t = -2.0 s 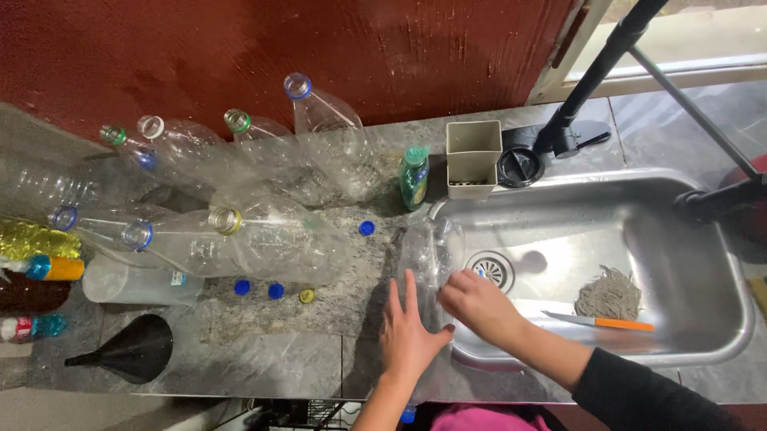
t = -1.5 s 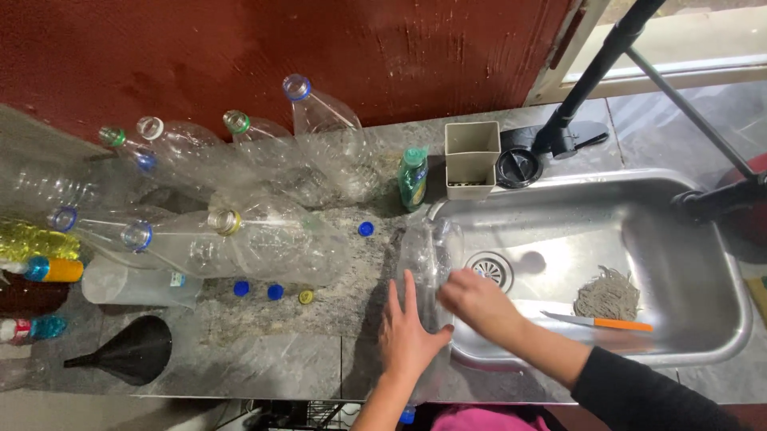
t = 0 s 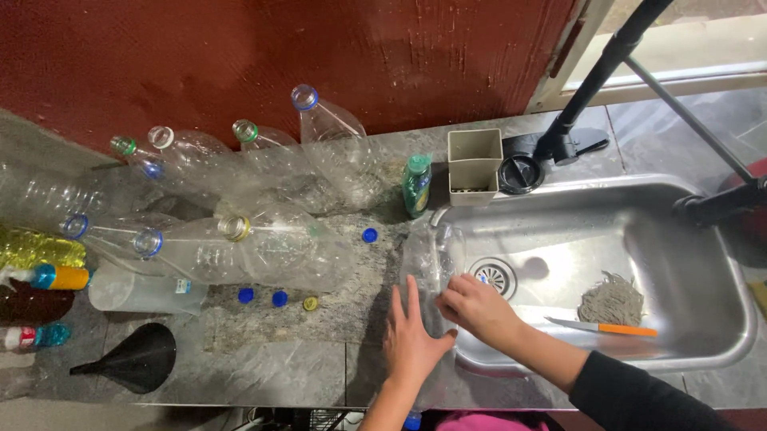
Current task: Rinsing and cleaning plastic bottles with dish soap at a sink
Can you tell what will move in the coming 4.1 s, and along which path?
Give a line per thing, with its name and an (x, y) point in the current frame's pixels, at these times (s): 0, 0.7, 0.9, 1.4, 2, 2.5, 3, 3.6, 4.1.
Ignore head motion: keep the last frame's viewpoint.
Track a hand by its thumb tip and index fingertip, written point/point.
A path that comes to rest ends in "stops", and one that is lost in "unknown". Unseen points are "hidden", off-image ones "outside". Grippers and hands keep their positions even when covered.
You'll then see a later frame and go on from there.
steel wool scrubber: hidden hidden hidden (468, 323) (696, 273) hidden hidden hidden hidden
clear plastic bottle with blue cap: (427, 300) (428, 301) (427, 302) (425, 302) (423, 289) (416, 296) (441, 292) (435, 299) (426, 297)
left hand: (453, 334)/(409, 277) (452, 333)/(408, 277) (453, 333)/(407, 277) (451, 330)/(405, 276) (435, 312)/(393, 280) (425, 284)/(386, 277) (471, 317)/(405, 274) (459, 329)/(410, 279) (460, 328)/(408, 279)
right hand: (438, 304)/(453, 306) (443, 290)/(452, 296) (445, 295)/(452, 299) (462, 296)/(459, 299) (685, 248)/(677, 249) (758, 215)/(763, 197) (734, 260)/(722, 256) (459, 314)/(445, 303) (454, 317)/(446, 312)

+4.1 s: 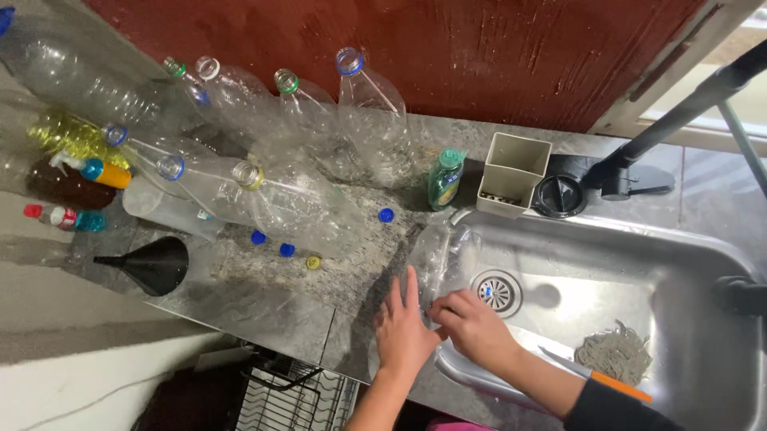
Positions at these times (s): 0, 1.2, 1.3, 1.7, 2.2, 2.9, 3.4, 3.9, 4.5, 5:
green dish soap bottle: (446, 180) (446, 180) (446, 180) (446, 180) (446, 180) (446, 180) (446, 180) (446, 180) (445, 177) (470, 188)
clear plastic bottle with blue cap: (422, 293) (423, 291) (422, 297) (418, 295) (421, 296) (419, 297) (418, 295) (430, 288) (437, 309) (437, 309)
left hand: (446, 333)/(409, 270) (433, 327)/(408, 269) (440, 330)/(408, 270) (445, 331)/(407, 271) (449, 329)/(407, 271) (442, 328)/(407, 271) (442, 324)/(401, 268) (426, 295)/(401, 265) (460, 182)/(427, 161) (488, 213)/(491, 184)
right hand: (443, 321)/(436, 314) (438, 319)/(432, 312) (440, 324)/(430, 314) (439, 322)/(437, 315) (440, 318)/(434, 311) (438, 311)/(433, 308) (457, 305)/(447, 300) (512, 336)/(512, 326) (511, 350)/(510, 339) (524, 341)/(522, 332)

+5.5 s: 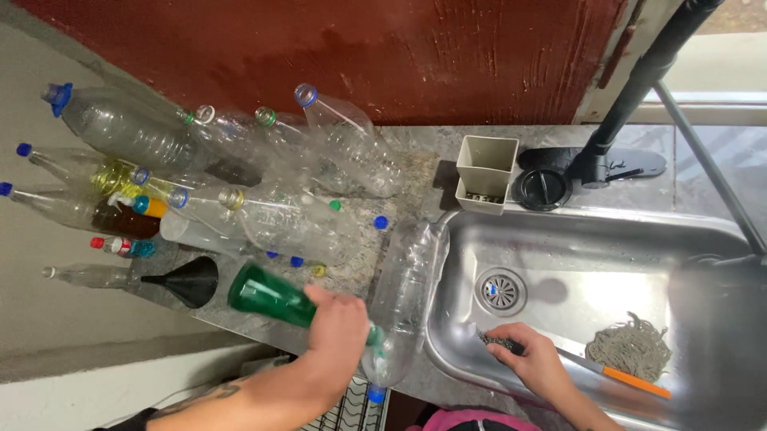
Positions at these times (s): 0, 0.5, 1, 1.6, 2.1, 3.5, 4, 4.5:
green dish soap bottle: (300, 309) (295, 291) (295, 292) (334, 296) (389, 168) (425, 174) stops
clear plastic bottle with blue cap: (400, 305) (400, 305) (400, 305) (400, 305) (400, 305) (385, 287) (387, 290) (388, 284)
left hand: (328, 314)/(333, 313) (331, 303)/(333, 294) (342, 289)/(347, 280) (335, 298)/(344, 291) (401, 182)/(383, 147) (418, 331)/(379, 277) stops
right hand: (490, 348)/(489, 337) (500, 352)/(498, 342) (497, 351)/(496, 340) (498, 350)/(496, 340) (504, 348)/(503, 338) (410, 309)/(403, 303) (404, 299)/(404, 299) (405, 308)/(401, 300)

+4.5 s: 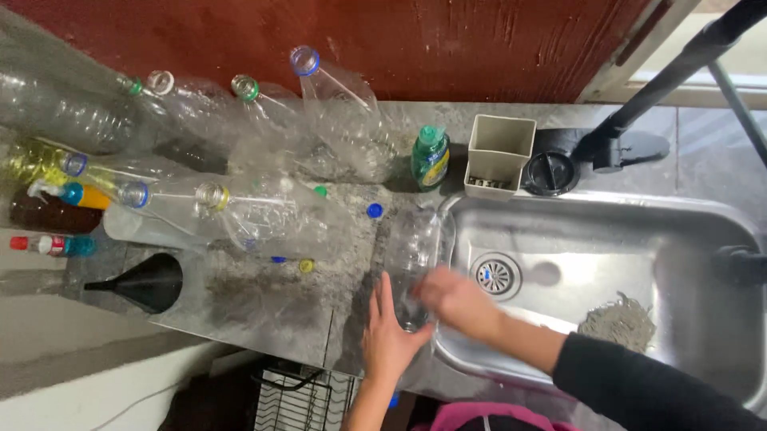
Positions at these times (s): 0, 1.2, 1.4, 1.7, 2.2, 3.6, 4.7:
left hand: (432, 333)/(383, 279) (435, 315)/(384, 269) (433, 318)/(385, 269) (421, 317)/(386, 270) (430, 318)/(387, 270) stops
right hand: (419, 316)/(413, 307) (418, 295)/(415, 282) (422, 303)/(418, 293) (418, 311)/(424, 307) (421, 303)/(422, 300) (429, 317)/(431, 303) (426, 306)/(428, 302)

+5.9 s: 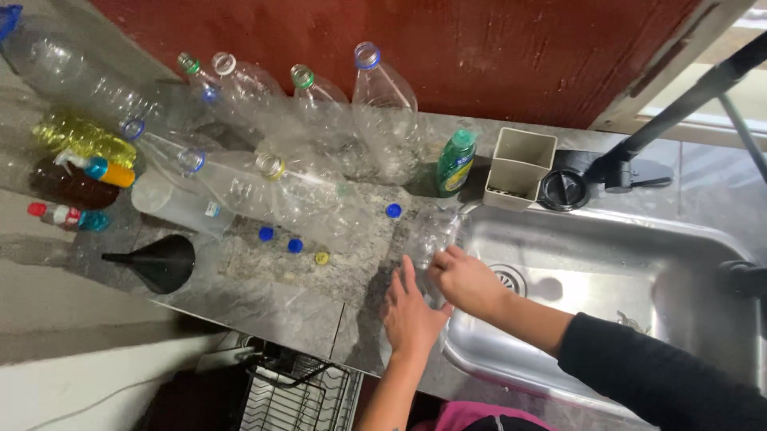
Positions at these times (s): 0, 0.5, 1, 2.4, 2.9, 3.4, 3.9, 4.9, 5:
left hand: (452, 306)/(405, 259) (454, 307)/(406, 260) (451, 306)/(406, 261) (419, 279)/(401, 259) (464, 305)/(406, 264) (461, 330)/(402, 273) (451, 332)/(410, 277) (448, 323)/(406, 271) (446, 330)/(406, 274)
right hand: (439, 287)/(443, 286) (443, 284)/(444, 286) (441, 281)/(445, 282) outside/(746, 321) unknown

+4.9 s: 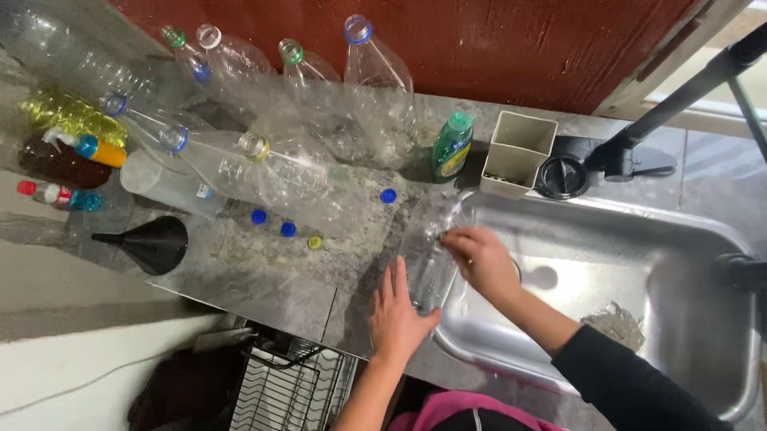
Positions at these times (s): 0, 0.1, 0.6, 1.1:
steel wool scrubber: (446, 242) (446, 241) (446, 236) (576, 288)
right hand: (447, 249)/(442, 240) (432, 308)/(415, 299) (451, 245)/(446, 238) (572, 295)/(571, 285)

